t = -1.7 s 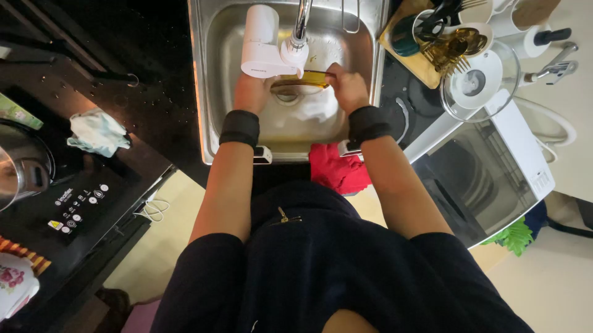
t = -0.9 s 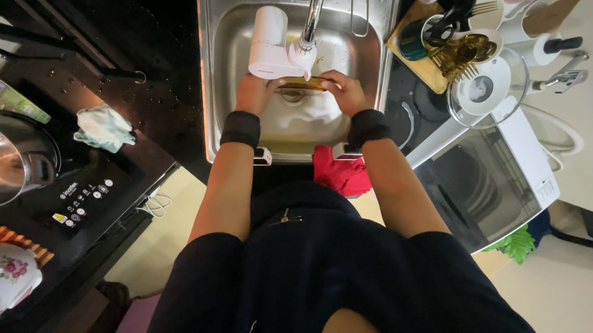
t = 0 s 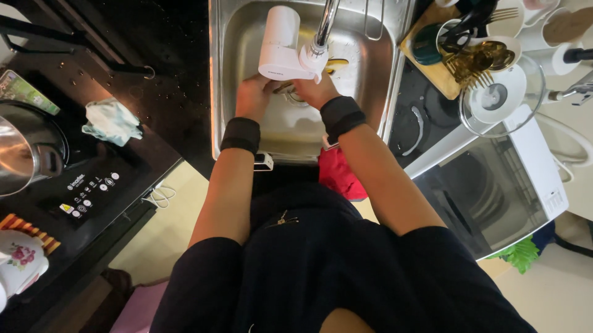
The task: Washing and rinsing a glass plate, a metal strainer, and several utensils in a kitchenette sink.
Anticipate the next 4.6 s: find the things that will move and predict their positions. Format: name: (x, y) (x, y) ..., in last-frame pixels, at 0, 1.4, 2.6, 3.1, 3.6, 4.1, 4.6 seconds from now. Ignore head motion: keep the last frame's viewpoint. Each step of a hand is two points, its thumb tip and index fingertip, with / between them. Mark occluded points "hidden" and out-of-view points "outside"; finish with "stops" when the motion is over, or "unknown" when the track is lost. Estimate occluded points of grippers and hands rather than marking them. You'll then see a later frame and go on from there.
amber glass plate: (306, 76) (399, 117) hidden hidden hidden hidden hidden
left hand: (274, 83)/(276, 73) (362, 130)/(354, 115) unknown
right hand: (297, 80)/(292, 70) (437, 106)/(433, 95) unknown

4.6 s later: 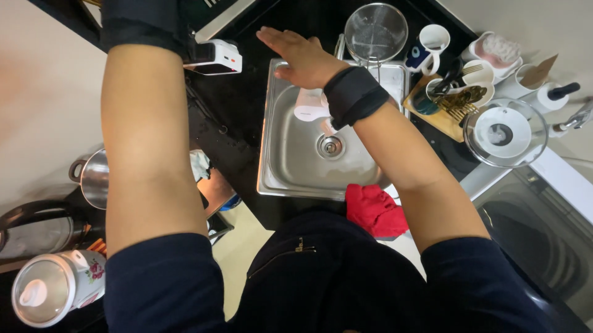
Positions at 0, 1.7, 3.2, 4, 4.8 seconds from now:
metal mesh strainer with wire handle: (376, 34) (376, 34) (323, 145) (288, 127) (298, 138)
left hand: (96, 21)/(99, 26) outside (303, 160)/(310, 150) (273, 156)/(271, 158) (289, 143)/(291, 140)
right hand: (280, 75)/(260, 34) (364, 88)/(392, 68) (345, 154)/(341, 157) (306, 134)/(305, 128) (321, 141)/(317, 143)

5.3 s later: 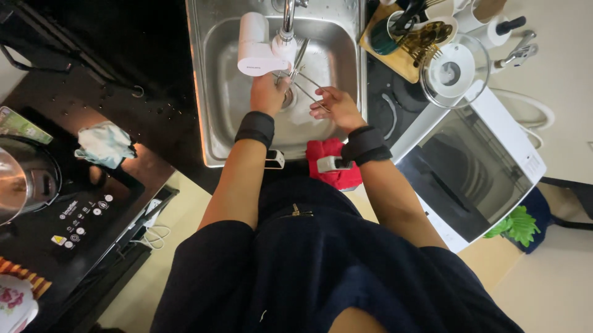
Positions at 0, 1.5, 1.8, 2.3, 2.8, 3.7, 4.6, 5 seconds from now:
metal mesh strainer with wire handle: (293, 70) (297, 91) (292, 88) (308, 79) (302, 64) (305, 57) (307, 68) (310, 66)
left hand: (286, 80)/(278, 65) (294, 112)/(281, 105) (290, 97)/(276, 93) (289, 73)/(283, 71) (282, 79)/(280, 64) (281, 74)/(277, 64) (289, 76)/(287, 70) (294, 84)/(288, 80)
right hand: (323, 93)/(316, 94) (336, 127)/(335, 125) (336, 109)/(335, 109) (341, 106)/(339, 92) (334, 108)/(333, 93) (332, 109)/(331, 96) (342, 99)/(341, 88) (337, 119)/(333, 103)

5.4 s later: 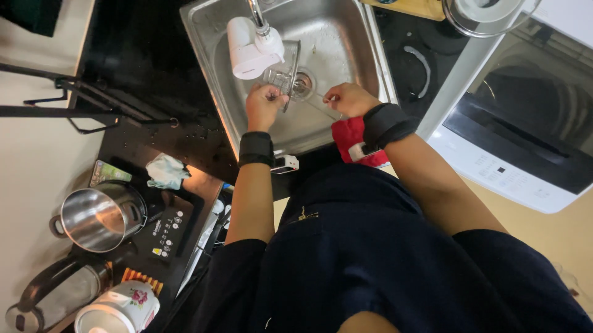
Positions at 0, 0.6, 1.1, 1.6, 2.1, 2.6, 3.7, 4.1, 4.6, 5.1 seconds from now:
metal mesh strainer with wire handle: (284, 73) (282, 86) (281, 92) (280, 93) (280, 96) (267, 103) (285, 95) (291, 90) (292, 94) (286, 86)
left hand: (286, 99)/(276, 96) (281, 116)/(271, 111) (280, 114)/(272, 110) (278, 121)/(270, 118) (279, 129)/(270, 125) (273, 135)/(265, 129) (273, 131)/(275, 129) (271, 128)/(277, 124) (268, 125)/(268, 115) (264, 118)/(251, 102)
right hand: (331, 104)/(326, 100) (331, 117)/(324, 112) (329, 115)/(323, 109) (331, 120)/(324, 114) (328, 114)/(319, 105) (304, 101)/(285, 81) (304, 64)/(320, 68) (307, 68)/(303, 71) (291, 98)/(299, 76) (296, 118)/(291, 113)

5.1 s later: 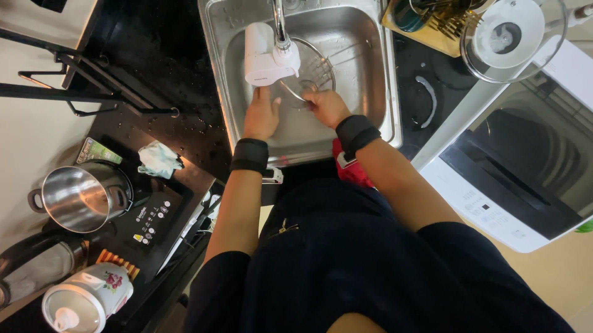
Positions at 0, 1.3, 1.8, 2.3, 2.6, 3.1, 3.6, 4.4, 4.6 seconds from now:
metal mesh strainer with wire handle: (305, 72) (304, 75) (318, 51) (311, 73) (314, 71) (309, 63) (318, 86) (316, 106) (314, 104)
left hand: (278, 100)/(268, 81) (303, 107)/(286, 71) (306, 125)/(291, 114) (302, 112)/(297, 108) (303, 103)/(300, 102) (299, 84)/(298, 90) (303, 81)/(301, 86) (296, 98)/(295, 96) (292, 105)/(289, 105)
right hand: (308, 106)/(304, 101) (307, 74)/(311, 62) (335, 42)/(330, 41) (349, 30)/(344, 11) outside (347, 8)/outside outside (561, 130)/(507, 120) (575, 143)/(514, 133)

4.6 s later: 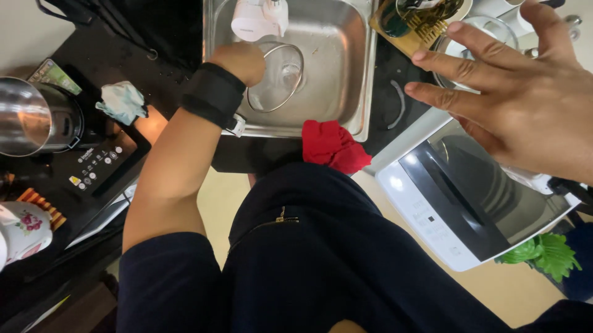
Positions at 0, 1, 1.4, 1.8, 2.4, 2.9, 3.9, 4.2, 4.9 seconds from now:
metal mesh strainer with wire handle: (274, 77) (292, 71) (298, 85) (309, 76) (311, 77) (303, 76) (311, 64) (295, 63) (271, 64)
left hand: (252, 69)/(250, 70) (254, 91)/(259, 79) (264, 96)/(266, 89) (278, 91)/(281, 83) (278, 91)/(278, 87) (268, 97)/(269, 87) (280, 91)/(278, 80) (266, 96)/(263, 88) (241, 112)/(237, 108)
right hand: (462, 112)/(418, 90) (460, 138)/(416, 110) (460, 136)/(421, 109) (459, 131)/(421, 106) (453, 120)/(421, 97) (449, 116)/(415, 95) (410, 82)/(380, 61) (407, 63)/(381, 42) (405, 91)/(388, 71)

